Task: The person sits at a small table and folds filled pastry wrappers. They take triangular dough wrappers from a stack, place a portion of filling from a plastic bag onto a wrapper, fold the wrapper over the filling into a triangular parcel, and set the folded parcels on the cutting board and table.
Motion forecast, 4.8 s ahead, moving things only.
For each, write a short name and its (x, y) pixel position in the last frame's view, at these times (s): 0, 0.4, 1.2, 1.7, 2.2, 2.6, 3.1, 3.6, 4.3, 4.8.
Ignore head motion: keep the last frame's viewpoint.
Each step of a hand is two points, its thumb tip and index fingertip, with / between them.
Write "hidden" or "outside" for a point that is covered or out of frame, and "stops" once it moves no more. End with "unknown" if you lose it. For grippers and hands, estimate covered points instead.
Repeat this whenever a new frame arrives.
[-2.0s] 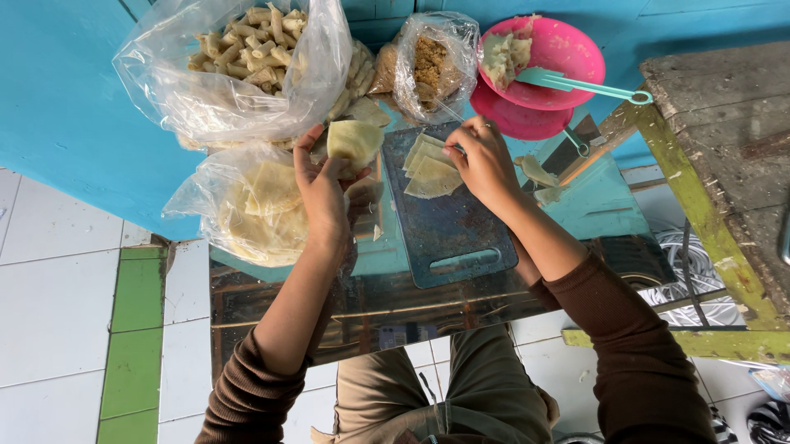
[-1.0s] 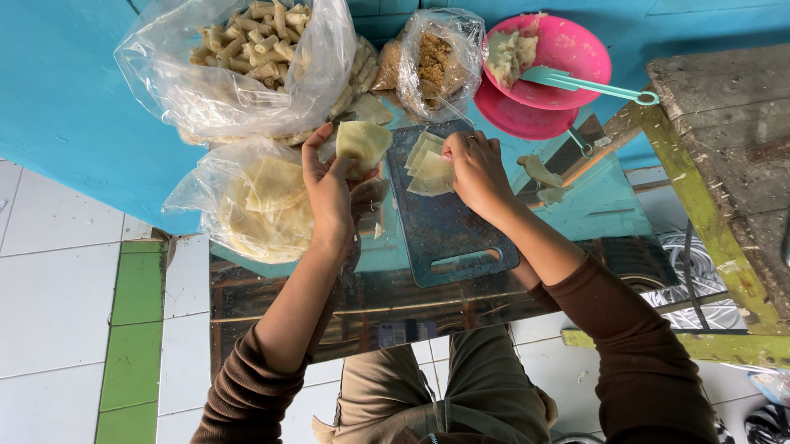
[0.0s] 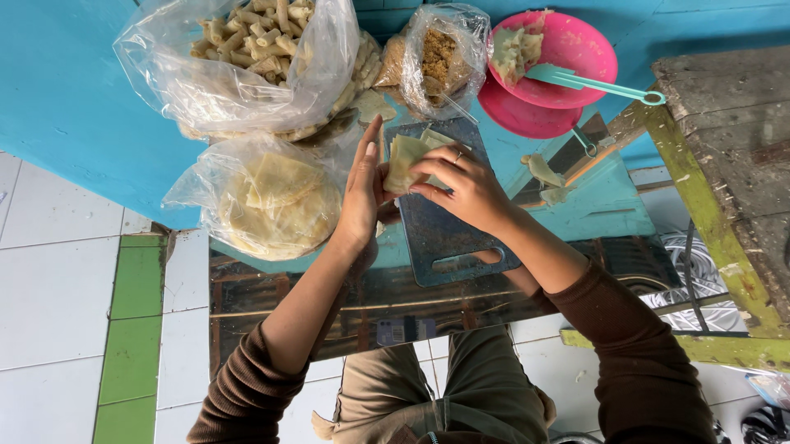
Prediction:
stack of dough wrappers: (405, 163) (412, 168) (415, 176) (415, 177) (414, 173) (417, 177) (420, 173) (420, 180) (393, 155) (397, 156)
triangular dough wrapper: hidden hidden hidden hidden hidden hidden (427, 162) (460, 144) (443, 179) (453, 189)
left hand: (369, 148)/(375, 120) (402, 163)/(383, 125) (418, 175)/(404, 141) (417, 177)/(402, 135) (420, 184)/(405, 136) (413, 180)/(406, 135) (420, 186)/(408, 131) (402, 182)/(401, 139) (382, 163)/(367, 130) (379, 164)/(361, 122)
right hand: (414, 189)/(417, 171) (425, 171)/(428, 164) (443, 156)/(436, 158) (439, 165)/(434, 167) (431, 175)/(429, 169) (438, 171)/(434, 166) (436, 174)/(434, 170) (486, 120)/(478, 118) (459, 185)/(447, 176) (458, 171)/(449, 155)

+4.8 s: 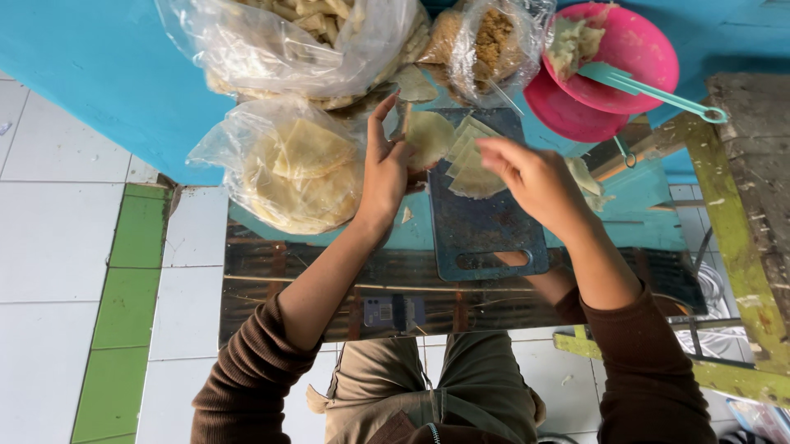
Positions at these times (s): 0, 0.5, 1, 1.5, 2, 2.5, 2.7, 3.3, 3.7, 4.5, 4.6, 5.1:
stack of dough wrappers: (427, 138) (448, 161) (452, 168) (448, 162) (451, 163) (447, 165) (446, 164) (457, 171) (446, 181) (428, 172) (430, 173) (420, 142)
triangular dough wrapper: hidden hidden hidden hidden (476, 138) (514, 149) (494, 163) (523, 160) hidden hidden hidden (504, 203)
triangular dough wrapper: hidden hidden hidden hidden hidden (455, 156) (452, 158) (499, 127) (479, 163) (448, 188) (452, 193) (463, 192)
left hand: (407, 144)/(394, 98) (419, 141)/(429, 108) (435, 150)/(438, 111) (437, 157)/(430, 112) (434, 183)/(435, 114) (442, 156)/(438, 121) (438, 150)/(443, 128) (443, 154)/(455, 142) (447, 165)/(459, 161) (439, 179)/(432, 138) (439, 190)/(431, 144) (420, 155)/(411, 117)
right hand: (488, 163)/(481, 145) (463, 163)/(471, 133) (470, 158)/(475, 148) (456, 171)/(460, 162) (493, 135)/(490, 130) (485, 146)/(491, 131) (457, 170)/(470, 151) (505, 124)/(521, 113) (472, 162)/(479, 141) (462, 178)/(470, 171) (464, 182)/(470, 174) (480, 182)/(487, 176)

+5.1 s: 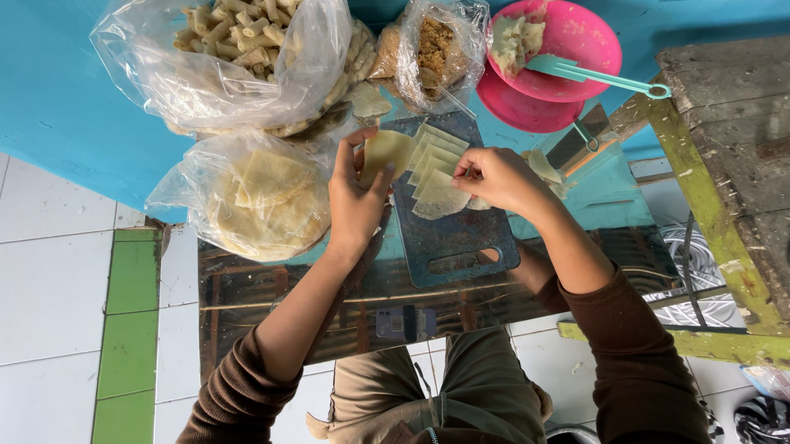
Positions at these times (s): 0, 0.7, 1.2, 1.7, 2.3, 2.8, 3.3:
stack of dough wrappers: (386, 154) (417, 178) (423, 201) (418, 190) (382, 151) (394, 151) (409, 162)
triangular dough wrapper: (479, 202) (476, 176) (438, 166) (429, 170) (454, 189) (447, 207) (451, 201)
left hand: (388, 167)/(374, 132) (409, 172)/(419, 163) (405, 163)/(434, 187) (426, 194)/(429, 182) (387, 160)/(387, 134) (391, 158)/(391, 130) (383, 150)/(380, 120)
right hand: (453, 184)/(460, 177) (460, 163)/(456, 124) (451, 175)/(458, 141) (436, 179)/(432, 158) (460, 174)/(454, 168) (451, 193)/(453, 168) (452, 178)/(454, 141)

